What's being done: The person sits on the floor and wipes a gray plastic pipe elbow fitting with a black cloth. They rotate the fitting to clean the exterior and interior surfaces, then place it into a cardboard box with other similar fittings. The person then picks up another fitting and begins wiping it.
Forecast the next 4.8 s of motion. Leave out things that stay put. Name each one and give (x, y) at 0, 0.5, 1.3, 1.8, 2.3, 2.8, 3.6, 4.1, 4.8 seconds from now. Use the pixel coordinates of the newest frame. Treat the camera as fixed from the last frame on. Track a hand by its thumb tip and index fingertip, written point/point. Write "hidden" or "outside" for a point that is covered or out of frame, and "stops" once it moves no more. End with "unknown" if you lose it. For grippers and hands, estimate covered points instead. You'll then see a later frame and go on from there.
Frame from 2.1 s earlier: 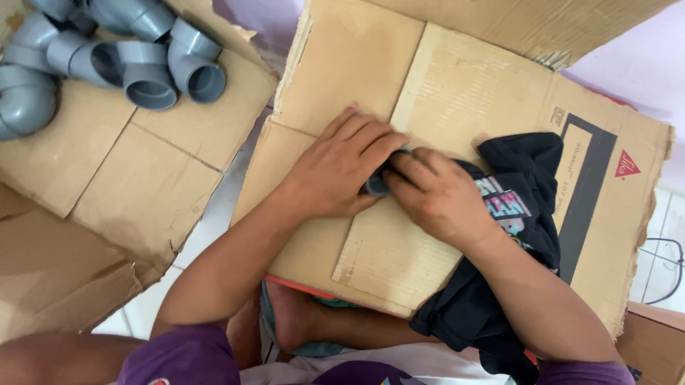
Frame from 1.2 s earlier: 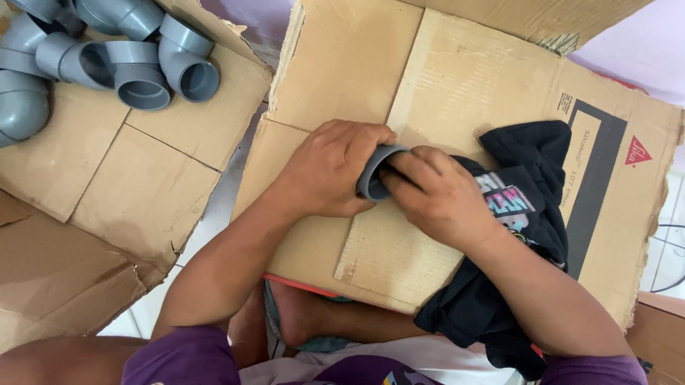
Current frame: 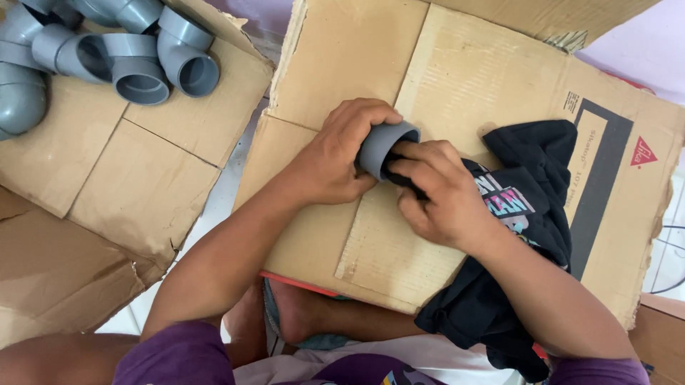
gray plastic pipe elbow: (380, 150) (377, 157) (387, 129) (381, 133) (397, 139) (377, 132) (376, 142) (377, 134) (377, 143)
black printed cloth: (517, 233) (519, 235) (520, 230) (520, 227) (523, 227) (507, 246) (501, 248) (494, 238) (509, 225)
left hand: (374, 169)/(399, 117) (372, 176)/(413, 122) (386, 157)/(410, 143) (401, 164)/(382, 117) (395, 160)/(393, 110) (361, 166)/(362, 106) (358, 178)/(370, 114) (362, 172)/(366, 107) (364, 172)/(366, 123)
right hand: (402, 184)/(389, 166) (404, 183)/(391, 163) (394, 197)/(378, 172) (422, 185)/(401, 175) (413, 170)/(421, 141) (439, 199)/(427, 159) (454, 174)/(423, 144) (484, 173)/(453, 127) (443, 168)/(423, 167)

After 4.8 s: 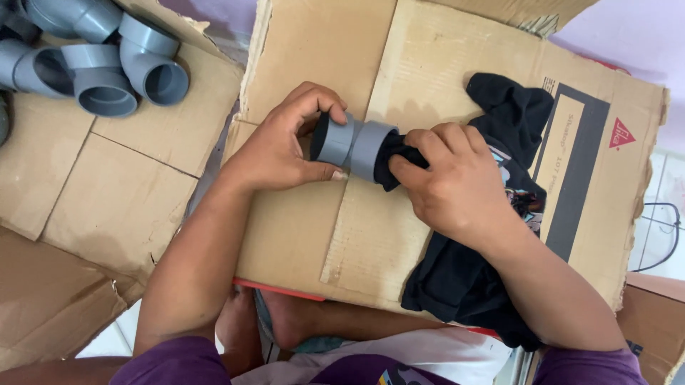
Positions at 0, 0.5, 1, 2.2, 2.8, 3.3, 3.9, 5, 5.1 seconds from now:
gray plastic pipe elbow: (353, 144) (357, 144) (361, 143) (370, 152) (360, 149) (345, 162) (346, 168) (352, 175) (349, 177)
black printed cloth: (492, 219) (495, 210) (495, 204) (485, 205) (479, 214) (479, 216) (472, 224) (482, 215) (483, 213)
left hand: (343, 175)/(340, 125) (347, 171)/(350, 109) (353, 179)/(351, 96) (347, 179)/(359, 127) (335, 159)/(351, 122) (334, 189)/(350, 127) (334, 198)/(344, 151) (335, 190)/(339, 151) (334, 197)/(339, 154)
right hand: (424, 165)/(403, 165) (395, 166)/(407, 147) (391, 165)/(408, 151) (405, 161)/(433, 155) (397, 162)/(435, 149) (389, 174)/(385, 169) (386, 174)/(386, 170) (393, 189)/(391, 185) (392, 186)/(389, 184)

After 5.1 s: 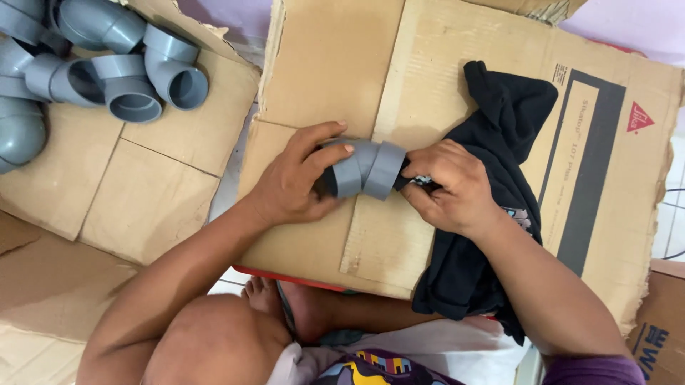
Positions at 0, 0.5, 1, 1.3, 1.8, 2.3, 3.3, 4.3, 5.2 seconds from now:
gray plastic pipe elbow: (363, 168) (358, 179) (355, 166) (358, 174) (338, 152) (311, 128) (439, 241) outside outside
left hand: (348, 188)/(352, 145) (356, 208)/(345, 144) (355, 193)/(337, 121) (357, 190)/(346, 151) (345, 183)/(318, 122) (306, 161)/(293, 106) (410, 271)/(425, 180) outside outside
right hand: (405, 175)/(401, 172) (395, 187)/(397, 184) (394, 182)/(397, 180) (398, 185)/(409, 176) (432, 201)/(412, 195) (425, 211)/(405, 179) (444, 273)/(512, 208) outside outside

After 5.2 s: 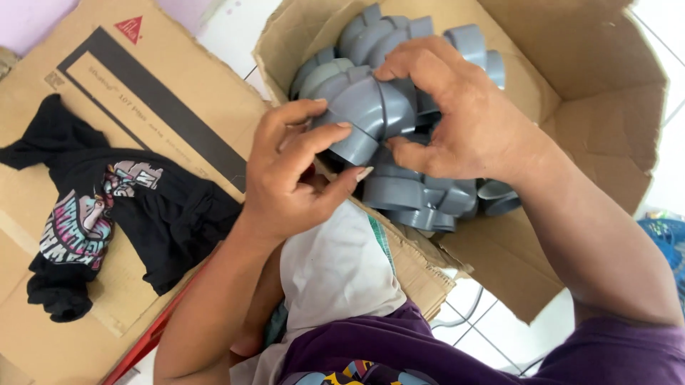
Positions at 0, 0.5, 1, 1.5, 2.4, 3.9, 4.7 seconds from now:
gray plastic pipe elbow: (367, 115) (353, 118) (350, 123) (300, 171) hidden hidden hidden
gray plastic pipe elbow: outside outside outside outside outside outside (22, 353)
left hand: (364, 166)/(344, 132) (358, 163)/(333, 128) (356, 174)/(335, 133) (266, 215)/(250, 178) outside outside outside
right hand: (399, 142)/(384, 73) (380, 141)/(355, 83) (381, 149)/(347, 89) (311, 190)/(260, 139) outside outside (32, 356)/outside

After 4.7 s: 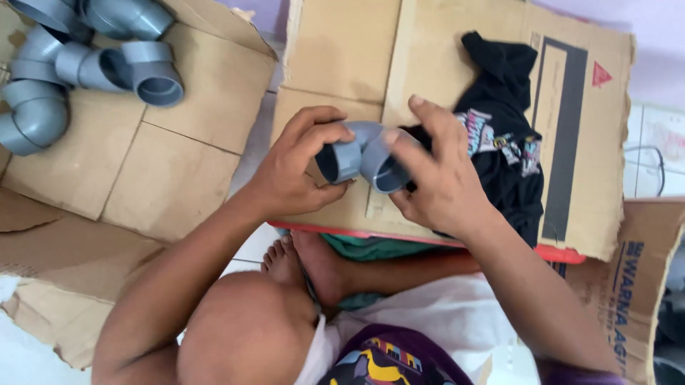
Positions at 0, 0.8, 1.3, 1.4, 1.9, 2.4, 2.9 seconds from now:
black printed cloth: (501, 139) (516, 142) (503, 150) (505, 150) (510, 155) (502, 146) (496, 148)
gray plastic pipe elbow: (364, 152) (380, 170) (377, 178) stops
left hand: (349, 182)/(349, 134) (377, 208)/(382, 176) (371, 204)/(375, 167) (372, 205)/(375, 166) (369, 204)/(374, 172) (370, 201)/(378, 177) (369, 206)/(377, 181)
right hand: (394, 171)/(393, 137) (459, 156)/(464, 148) (410, 201)/(419, 158) (425, 199)/(421, 157) (440, 184)/(452, 194) (415, 181)/(412, 155) (412, 178)/(413, 169)

